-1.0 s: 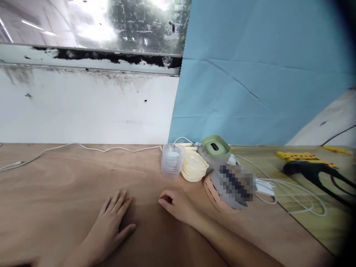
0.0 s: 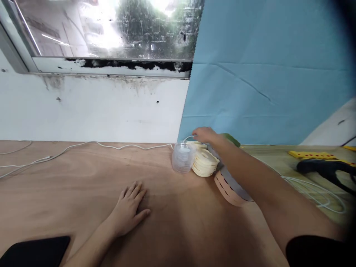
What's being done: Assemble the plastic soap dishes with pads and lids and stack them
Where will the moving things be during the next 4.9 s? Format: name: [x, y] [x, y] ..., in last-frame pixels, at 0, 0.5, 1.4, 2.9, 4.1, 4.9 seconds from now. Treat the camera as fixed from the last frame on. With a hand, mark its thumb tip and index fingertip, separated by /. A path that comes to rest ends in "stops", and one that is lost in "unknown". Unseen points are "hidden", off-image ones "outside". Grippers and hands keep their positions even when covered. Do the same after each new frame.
cream soap dish tray: [197, 145] [192, 131] [173, 202] [170, 207] [171, 215] [171, 216]
gray slotted soap dish: [234, 185] [234, 185] [234, 185] [176, 219] [170, 201] [170, 204]
left hand: [148, 210]/[147, 189] [148, 210]/[147, 189] [167, 199]/[163, 185] [167, 219]/[166, 189] [162, 200]/[158, 183] [158, 198]/[159, 186]
right hand: [194, 136]/[192, 135] [195, 131]/[195, 132] [188, 191]/[185, 196] [189, 227]/[187, 224] [181, 193]/[177, 190] [189, 183]/[186, 175]

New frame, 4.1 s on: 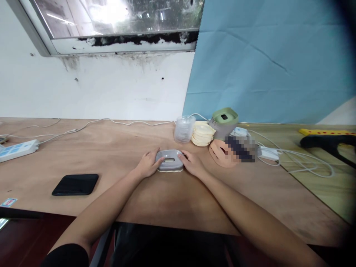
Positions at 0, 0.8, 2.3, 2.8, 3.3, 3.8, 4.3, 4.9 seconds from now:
gray slotted soap dish: [170, 159] [169, 162] [168, 163] [168, 164] [168, 162] [168, 162] [165, 156] [164, 155]
clear plastic lid: [185, 123] [185, 123] [168, 155] [169, 158] [168, 159] [168, 159] [164, 152] [164, 152]
left hand: [163, 158]/[161, 148] [160, 158]/[162, 151] [157, 152]/[153, 141] [158, 155]/[158, 149] [159, 156]/[159, 154] [159, 157]/[158, 153] [155, 153]/[157, 149] [160, 162]/[158, 147]
right hand: [179, 154]/[176, 154] [185, 146]/[184, 142] [183, 148]/[180, 153] [179, 153]/[184, 164] [180, 154]/[184, 164] [177, 157]/[177, 155] [174, 163]/[174, 149] [175, 163]/[175, 147]

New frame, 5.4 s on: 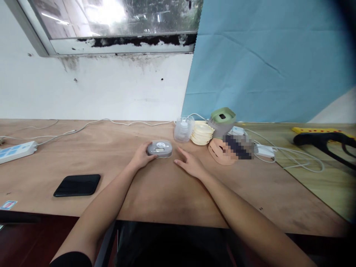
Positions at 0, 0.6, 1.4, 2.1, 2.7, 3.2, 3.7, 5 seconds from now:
gray slotted soap dish: [160, 150] [130, 132] stops
clear plastic lid: [160, 147] [130, 129] stops
cream soap dish tray: [202, 129] [202, 129] [203, 130] [208, 126] [163, 155] [168, 162] [170, 159] [172, 158]
peach slotted soap dish: [221, 151] [221, 151] [221, 151] [221, 151] [221, 151] [221, 151] [221, 151] [180, 142]
left hand: [156, 156]/[152, 142] [130, 137]/[122, 131] [156, 153]/[153, 143] [157, 157]/[155, 149] [157, 150]/[155, 143] [161, 157]/[161, 152] [168, 172]/[167, 152] [169, 170]/[163, 141]
right hand: [176, 161]/[177, 146] [183, 154]/[181, 146] [206, 137]/[209, 127] [210, 137]/[209, 135] [175, 152]/[175, 154] [180, 156]/[176, 152] [187, 149]/[183, 146] [184, 157]/[186, 149]

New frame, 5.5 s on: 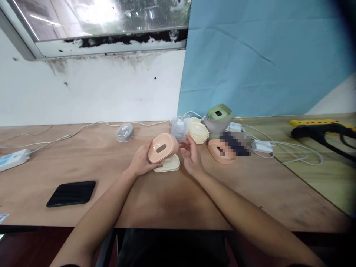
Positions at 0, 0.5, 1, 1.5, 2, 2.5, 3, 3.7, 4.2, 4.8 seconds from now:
peach slotted soap dish: [162, 148] [164, 157] [166, 160] [166, 159] [165, 159] [164, 158] [164, 160] [165, 159] [161, 162] [161, 162]
clear plastic lid: [180, 125] [180, 125] [180, 125] [180, 125] [180, 125] [180, 125] [178, 127] [180, 124] [160, 152] [164, 151]
left hand: [161, 166]/[152, 139] [161, 172]/[160, 148] [161, 174]/[161, 151] [161, 172]/[161, 150] [162, 171]/[159, 150] [161, 170]/[158, 150] [161, 170]/[158, 150] [162, 171]/[158, 150] [156, 158]/[146, 137] [153, 152]/[151, 142]
right hand: [181, 151]/[186, 136] [174, 166]/[172, 147] [175, 171]/[173, 152] [175, 171]/[172, 149] [173, 169]/[170, 149] [175, 155]/[174, 144] [185, 128]/[182, 127] [187, 125]/[184, 124] [174, 164]/[170, 157] [179, 150]/[176, 147]

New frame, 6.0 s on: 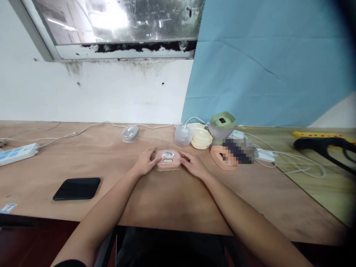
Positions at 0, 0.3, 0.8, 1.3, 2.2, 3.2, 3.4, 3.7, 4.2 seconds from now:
peach slotted soap dish: [168, 161] [168, 161] [157, 149] [128, 128] stops
clear plastic lid: [168, 156] [168, 157] [157, 146] [127, 125] stops
cream soap dish tray: [201, 137] [201, 137] [201, 137] [201, 137] [201, 137] [201, 137] [201, 137] [202, 137] [205, 124]
left hand: [160, 159]/[157, 148] [162, 174]/[159, 146] [152, 158]/[151, 139] [134, 134]/[118, 126] [138, 142]/[118, 135] [156, 161]/[153, 152] stops
right hand: [179, 158]/[177, 151] [179, 159]/[176, 151] [178, 161]/[178, 150] [178, 163]/[177, 150] [178, 164]/[177, 150] [210, 143]/[215, 134] [207, 143]/[208, 132] [205, 143]/[201, 139] [206, 144]/[204, 142]

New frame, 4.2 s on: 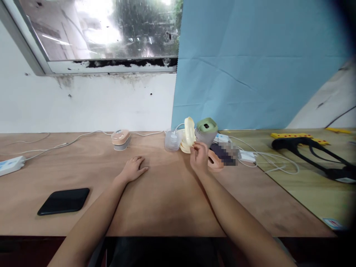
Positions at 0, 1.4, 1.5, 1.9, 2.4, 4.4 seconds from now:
cream soap dish tray: [190, 131] [151, 171] [149, 171] [139, 174] stops
clear plastic lid: [172, 139] [171, 138] [169, 139] [147, 159] [154, 158] [155, 153]
peach slotted soap dish: [215, 161] [215, 161] [215, 161] [215, 161] [215, 161] [154, 166]
left hand: [148, 168]/[146, 159] [145, 165]/[145, 158] [146, 164]/[145, 157] [143, 160]/[137, 145] [148, 162]/[145, 158] unknown
right hand: [193, 150]/[191, 148] [175, 139]/[174, 138] [176, 139]/[175, 138] [159, 170]/[159, 167] [165, 162]/[165, 156] [159, 178]/[156, 177]

